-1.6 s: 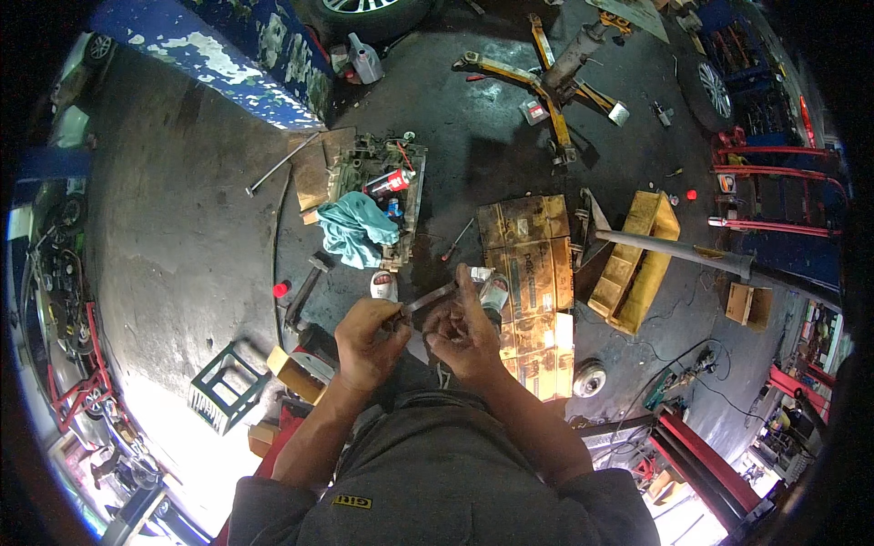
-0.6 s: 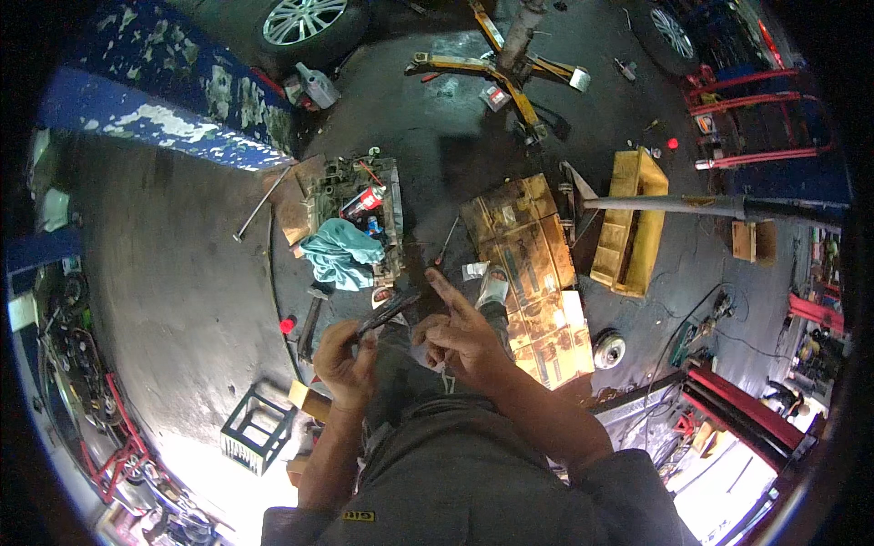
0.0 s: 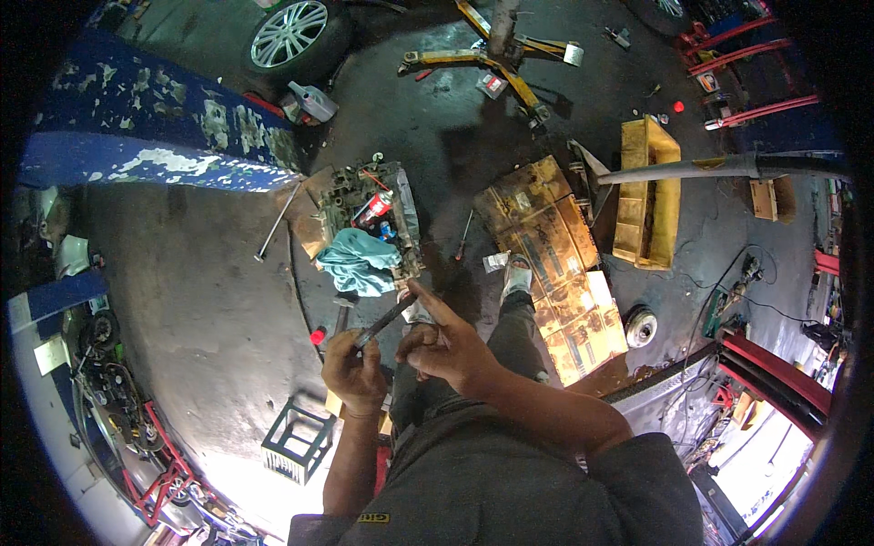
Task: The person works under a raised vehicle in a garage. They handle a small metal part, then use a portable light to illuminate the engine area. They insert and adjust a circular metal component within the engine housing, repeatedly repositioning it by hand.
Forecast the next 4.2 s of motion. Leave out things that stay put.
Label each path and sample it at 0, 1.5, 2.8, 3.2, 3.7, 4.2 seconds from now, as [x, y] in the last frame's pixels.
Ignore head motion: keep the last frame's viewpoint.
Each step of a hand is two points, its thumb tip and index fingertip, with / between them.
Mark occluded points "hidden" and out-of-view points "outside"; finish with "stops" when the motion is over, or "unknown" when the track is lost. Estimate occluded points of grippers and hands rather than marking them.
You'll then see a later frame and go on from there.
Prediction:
dark circular seal ring: [385, 319] [385, 335] [400, 320] [410, 336] [424, 330] [415, 315]
left hand: [366, 340]/[359, 331] [369, 363]/[356, 352] [393, 350]/[378, 343] [408, 354]/[397, 346] [418, 355]/[403, 331] [409, 342]/[398, 326]
right hand: [411, 361]/[412, 287] [410, 388]/[396, 310] [423, 382]/[401, 324] [434, 340]/[398, 287] [457, 318]/[462, 240] [466, 325]/[473, 261]

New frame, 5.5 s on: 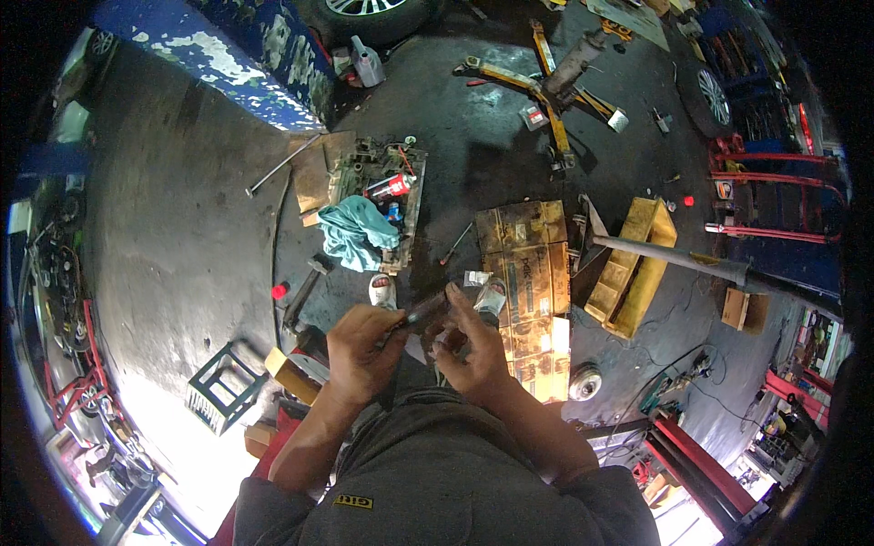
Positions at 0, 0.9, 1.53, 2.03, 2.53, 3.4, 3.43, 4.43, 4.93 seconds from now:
dark circular seal ring: [421, 313] [419, 321] [422, 312] [424, 304] [416, 307] [370, 302] [372, 297] [322, 344] [318, 331]
left hand: [401, 332]/[400, 316] [408, 336]/[401, 322] [411, 334]/[405, 323] [407, 332]/[403, 321] [402, 329]/[398, 319] [364, 323]/[355, 315] [361, 323]/[352, 316] [317, 361]/[313, 361] [313, 348]/[308, 349]
right hand: [442, 347]/[452, 285] [440, 353]/[444, 293] [443, 344]/[449, 286] [435, 359]/[423, 310] [451, 330]/[438, 279] [393, 337]/[395, 278] [390, 338]/[390, 282] [361, 225]/[366, 220] [361, 215]/[367, 215]

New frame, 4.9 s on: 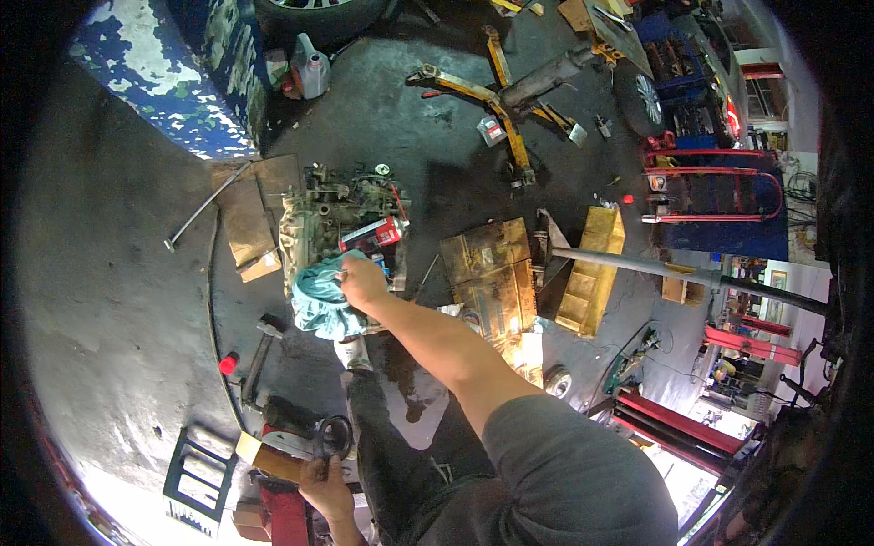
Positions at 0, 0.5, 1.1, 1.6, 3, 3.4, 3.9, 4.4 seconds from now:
dark circular seal ring: [332, 438] [333, 437] [328, 440] [328, 387] [629, 315] [629, 305] [608, 291] [591, 284]
teal rag: [328, 296] [324, 301] [323, 293] [378, 292] hidden hidden hidden hidden
left hand: [335, 460]/[330, 463] [336, 459]/[330, 464] [330, 463]/[325, 465] [320, 411]/[307, 406] [630, 325]/[615, 314] [631, 313]/[617, 303] [602, 296]/[598, 298] [587, 290]/[577, 284]
right hand: [339, 275]/[346, 273] [345, 284]/[352, 266] [364, 268]/[365, 272] [401, 256]/[414, 264] [789, 420]/[785, 428] [799, 411]/[797, 418] [804, 408]/[803, 415] [808, 405]/[807, 412]

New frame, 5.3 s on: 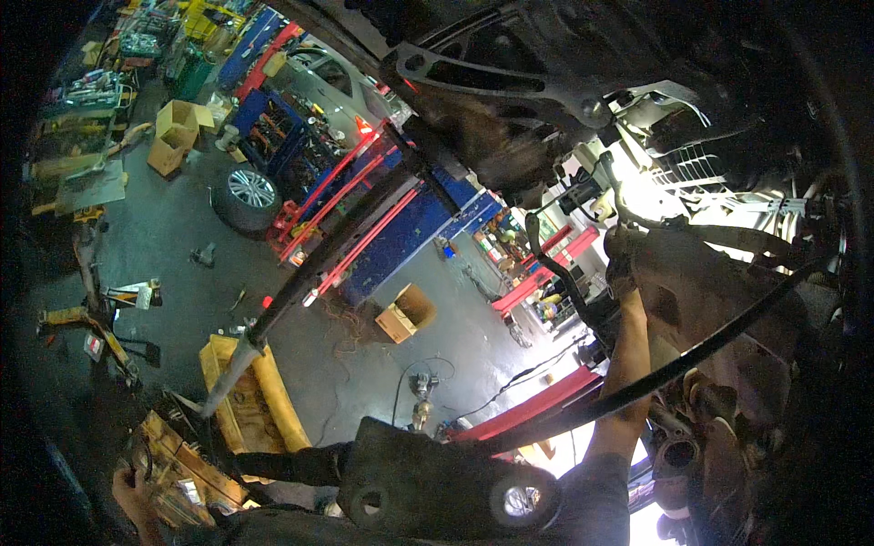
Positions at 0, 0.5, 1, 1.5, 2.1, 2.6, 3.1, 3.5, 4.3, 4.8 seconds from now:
dark circular seal ring: [139, 453] [139, 445] [140, 484] [112, 524] [99, 509] [77, 466] [55, 352] [78, 282] hidden hidden
portable LED bar work light: [628, 194] [639, 296] [497, 392] [127, 342] [114, 41] [119, 303] [160, 375] [121, 327] [83, 78] outside
left hand: [131, 470]/[129, 476] [139, 460]/[135, 467] [137, 491]/[132, 493] unknown
right hand: [621, 276]/[629, 279] [625, 323]/[633, 324] [458, 454]/[469, 445] [172, 445]/[178, 418] [59, 110]/[62, 110] [169, 352]/[175, 346] [184, 435]/[198, 431] [142, 409]/[152, 386] [52, 175]/[77, 130] [81, 63]/[117, 29]

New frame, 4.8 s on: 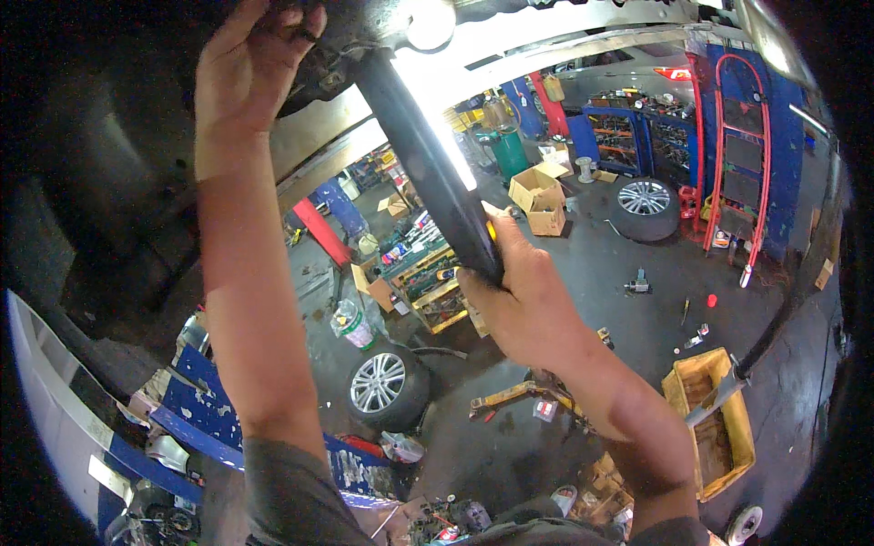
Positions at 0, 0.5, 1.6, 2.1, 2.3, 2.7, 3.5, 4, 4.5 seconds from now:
dark circular seal ring: [291, 14] [348, 0] [332, 13] [288, 88] [287, 134] [325, 200] [471, 352] [780, 179] hidden
portable LED bar work light: [430, 164] [432, 163] [469, 155] [445, 151] [446, 163] [444, 171] [468, 174] stops
left hand: outside outside [258, 13]/outside [237, 122]/[242, 102] [240, 171]/[236, 143] [282, 225]/[285, 209] [455, 354]/[444, 331] [718, 222]/[708, 210] unknown
right hand: [469, 273]/[475, 215] [472, 278]/[485, 217] [526, 261]/[530, 203] [484, 266]/[493, 209] [484, 275]/[494, 221] [489, 282]/[497, 224] [487, 321]/[529, 256] [647, 422]/[690, 381] unknown

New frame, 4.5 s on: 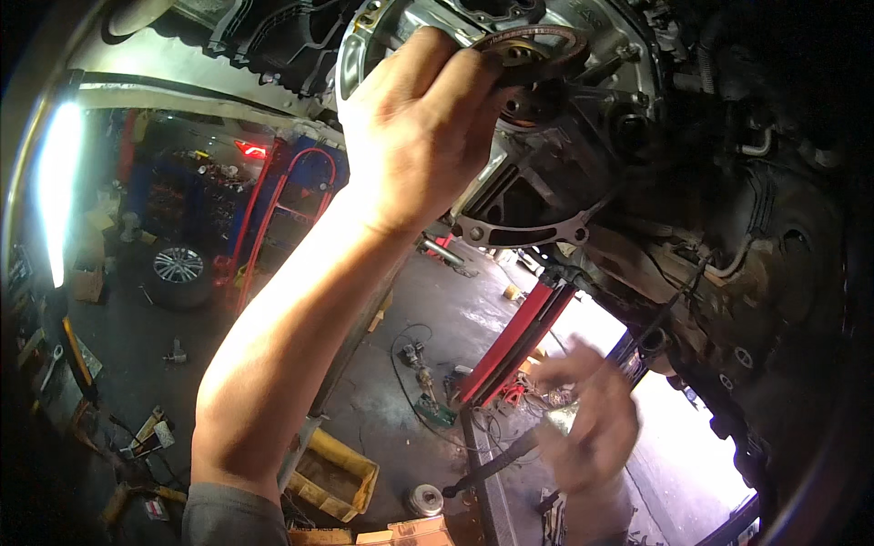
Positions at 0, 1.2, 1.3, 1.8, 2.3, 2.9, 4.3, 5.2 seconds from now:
dark circular seal ring: [526, 57] [523, 85] [521, 84] [524, 85] [539, 89] [524, 84] [516, 86] [512, 87]
left hand: [495, 86]/[493, 74] [498, 137]/[505, 106] [497, 137]/[503, 108] [502, 141]/[503, 106] [512, 116]/[515, 48] [501, 117]/[527, 40] [488, 124]/[518, 38] [485, 128]/[513, 37]
right hand: [530, 428]/[554, 346] [567, 86]/[575, 85] [566, 83]/[574, 85] [563, 81]/[569, 81] [576, 88]/[571, 75] [561, 111]/[561, 90] [564, 74]/[572, 63] [547, 48]/[534, 36]

